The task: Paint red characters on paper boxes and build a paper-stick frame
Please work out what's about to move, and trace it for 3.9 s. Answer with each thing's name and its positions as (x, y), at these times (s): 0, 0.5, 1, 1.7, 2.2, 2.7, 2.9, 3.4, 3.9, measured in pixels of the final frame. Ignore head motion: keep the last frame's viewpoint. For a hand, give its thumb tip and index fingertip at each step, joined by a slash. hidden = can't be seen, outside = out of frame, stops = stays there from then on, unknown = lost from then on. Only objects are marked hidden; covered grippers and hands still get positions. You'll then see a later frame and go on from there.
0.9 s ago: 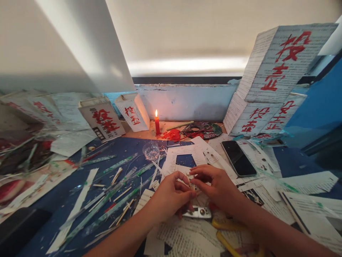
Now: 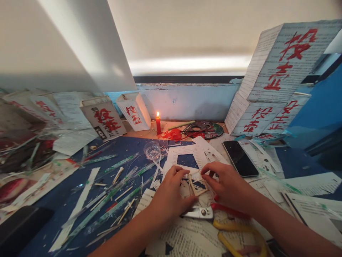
thin wooden stick: hidden hidden hidden hidden (171, 156) (171, 156) (172, 157) (187, 179) (189, 187)
left hand: (195, 199)/(192, 174) (196, 201)/(191, 176) (197, 199)/(192, 175) (196, 199)/(192, 176) (178, 162)/(167, 149) (177, 163)/(167, 149) (178, 164)/(168, 149) (194, 190)/(188, 168) (196, 199)/(192, 176)
right hand: (204, 175)/(202, 177) (203, 180)/(197, 176) (206, 175)/(204, 176) (203, 179)/(203, 182) (198, 189)/(190, 186) unknown

